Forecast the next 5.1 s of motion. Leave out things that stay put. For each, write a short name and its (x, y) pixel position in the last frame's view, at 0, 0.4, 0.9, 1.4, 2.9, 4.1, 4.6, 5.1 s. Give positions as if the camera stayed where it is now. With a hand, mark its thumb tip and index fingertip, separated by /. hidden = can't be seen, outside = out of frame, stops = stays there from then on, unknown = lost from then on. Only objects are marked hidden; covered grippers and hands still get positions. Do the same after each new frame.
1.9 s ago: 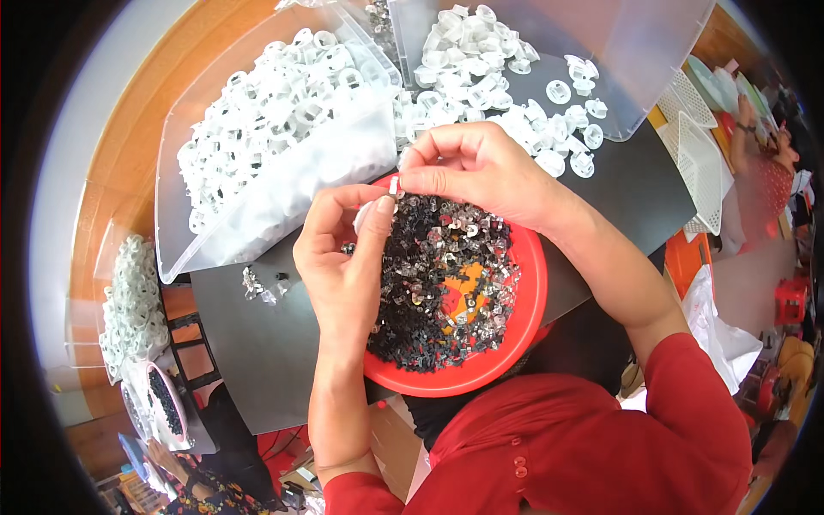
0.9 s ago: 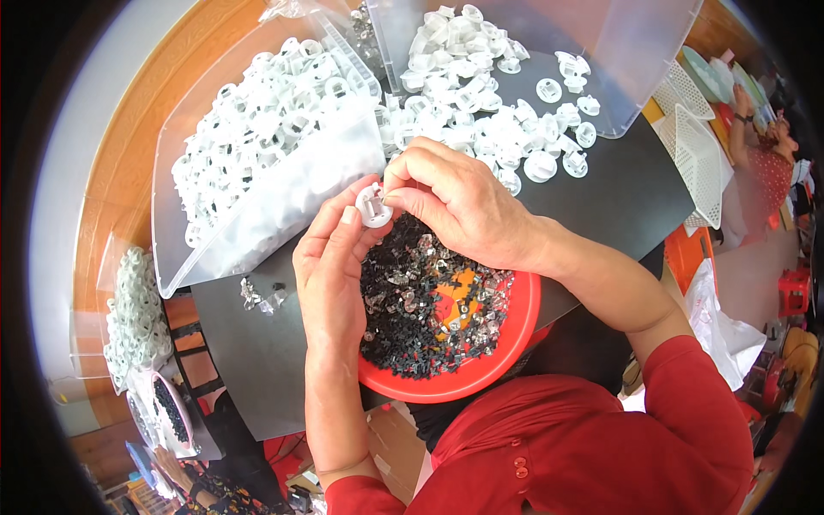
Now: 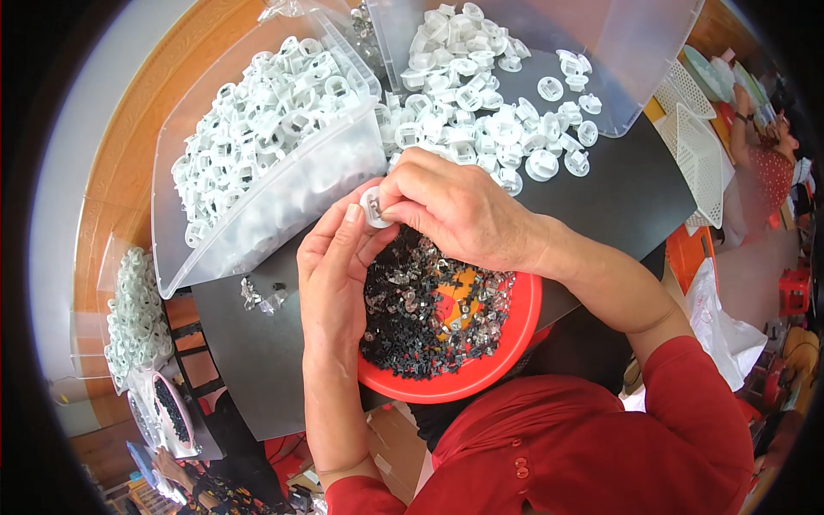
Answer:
right hand: (394, 212)/(400, 201) (393, 212)/(399, 201) (397, 196)/(405, 189) (400, 200)/(409, 192) (400, 192)/(403, 185) (396, 207)/(404, 203) (397, 217)/(409, 209) (403, 209)/(416, 204)

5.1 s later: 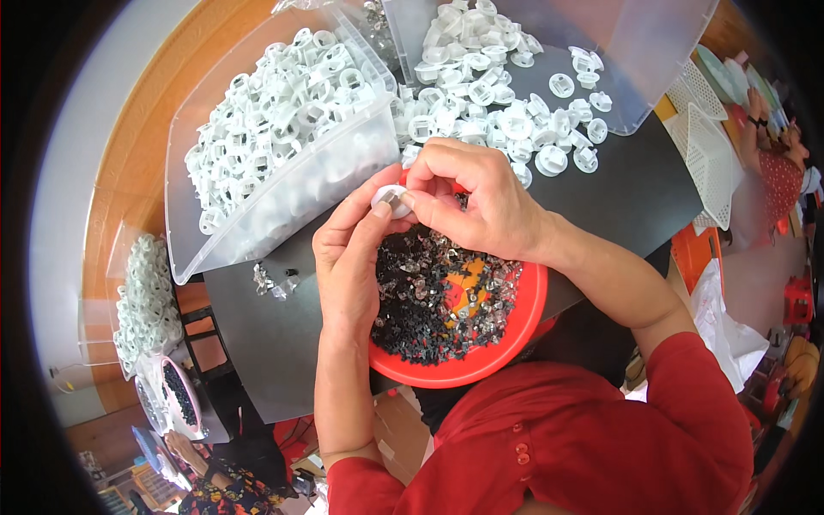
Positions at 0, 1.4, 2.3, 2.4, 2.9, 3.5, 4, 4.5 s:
white round plastic socket: (391, 201) (352, 192) (425, 285) (422, 286) (424, 300) (421, 296) (444, 275) (441, 279)
left hand: (384, 201)/(393, 172) (341, 188)/(348, 163) (437, 282)/(434, 260) (434, 282)/(434, 259) (436, 301)/(443, 284) (433, 288)/(445, 279) (435, 286)/(425, 237) (452, 300)/(427, 260)
right hand: (414, 200)/(427, 195) (492, 276)/(494, 265) (461, 273)/(466, 270) (462, 278)/(467, 275) (469, 293)/(443, 284) (467, 288)/(468, 282) (464, 283)/(477, 269) (463, 290)/(469, 277)

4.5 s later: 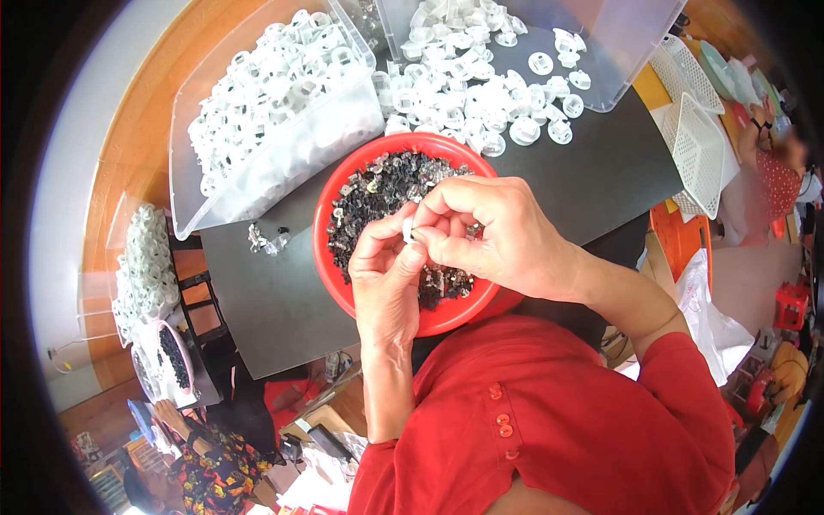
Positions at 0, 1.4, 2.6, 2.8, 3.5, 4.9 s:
large clear plastic bin: (536, 28) (536, 28) (536, 28) outside outside outside
left hand: (420, 251)/(400, 215) (301, 284)/(298, 270) (320, 292)/(315, 283) stops
right hand: (429, 240)/(435, 229) (544, 158)/(541, 156) (380, 73)/(382, 72) (385, 75)/(389, 74) (388, 57)/(395, 59) (408, 56)/(417, 57)

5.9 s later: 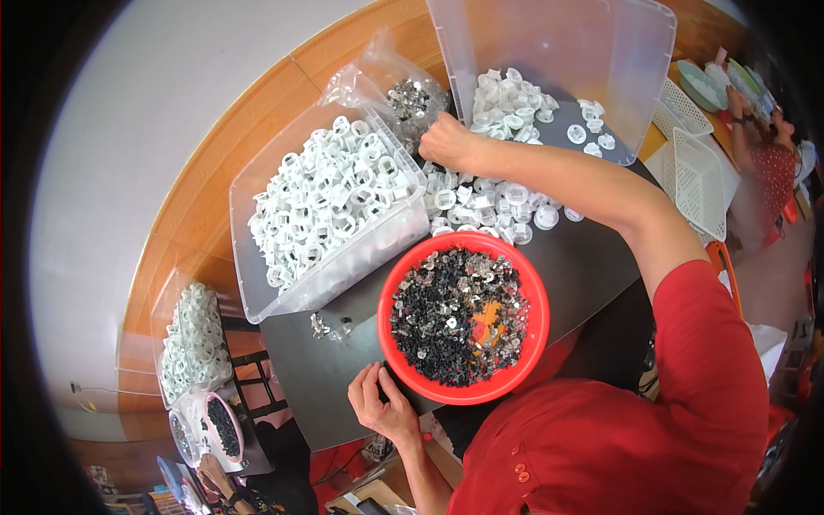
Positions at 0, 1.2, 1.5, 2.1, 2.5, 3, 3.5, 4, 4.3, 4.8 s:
white round plastic socket: hidden hidden hidden (480, 342) (445, 376) (459, 373) (483, 363) (464, 344) (477, 321) (474, 312)
small metal clip: hidden hidden hidden hidden hidden hidden (474, 341) (477, 319) (480, 303) (479, 306)
right hand: (435, 152)/(437, 149) (492, 226)/(498, 219) (496, 210)/(500, 210) (491, 327)/(492, 325) (511, 307)/(511, 299) (484, 313)/(485, 309) (481, 331)/(477, 329) (495, 318)/(500, 311) (493, 300)/(499, 294) (491, 318)/(492, 314)

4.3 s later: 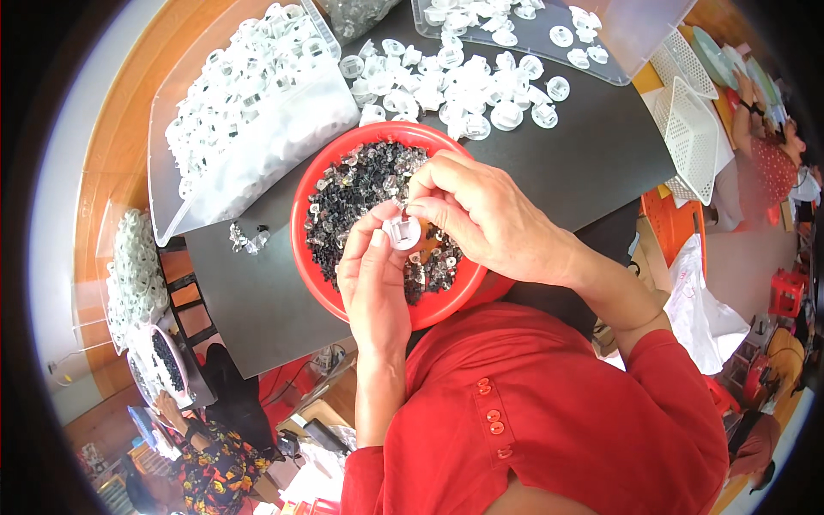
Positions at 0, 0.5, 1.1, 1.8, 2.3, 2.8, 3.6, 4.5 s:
white round plastic socket: (402, 232) (399, 221) (402, 217) (364, 216) (359, 236) (404, 245) (400, 234) (400, 228)
left hand: (384, 232)/(391, 208) (381, 230)/(382, 200) (391, 225)/(386, 195) (352, 223)/(351, 190) (346, 235)/(350, 213) (377, 231)/(393, 219) (379, 230)/(386, 218) (370, 227)/(390, 199)
right hand: (422, 207)/(430, 200) (420, 230)/(421, 225) (417, 208)/(417, 206) (415, 195)/(416, 189) (428, 231)/(428, 227) (413, 228)/(407, 223) (415, 223)/(419, 211) (422, 222)/(427, 210)

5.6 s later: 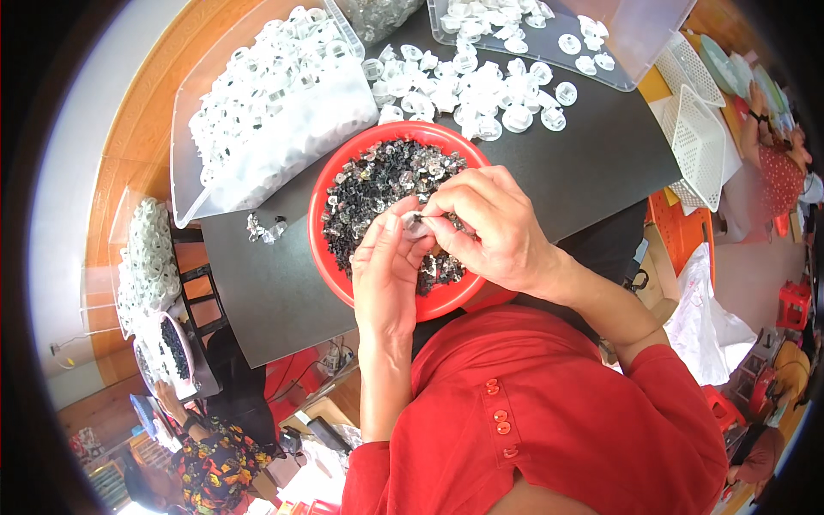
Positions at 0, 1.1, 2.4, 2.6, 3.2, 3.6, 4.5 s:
white round plastic socket: (415, 225) (405, 212) hidden hidden (410, 233) (420, 225) (415, 234)
left hand: (393, 220)/(408, 203) (378, 216)/(394, 190) (403, 229)/(408, 217) (400, 228)/(410, 216) (386, 226)/(407, 204) (398, 224)/(415, 197) (416, 253)/(407, 214)
right hand: (436, 223)/(439, 218) (435, 249)/(435, 244) (433, 234)/(437, 224) (435, 233)/(437, 229) (442, 232)/(450, 227) (445, 227)/(453, 217) (434, 251)/(443, 236)

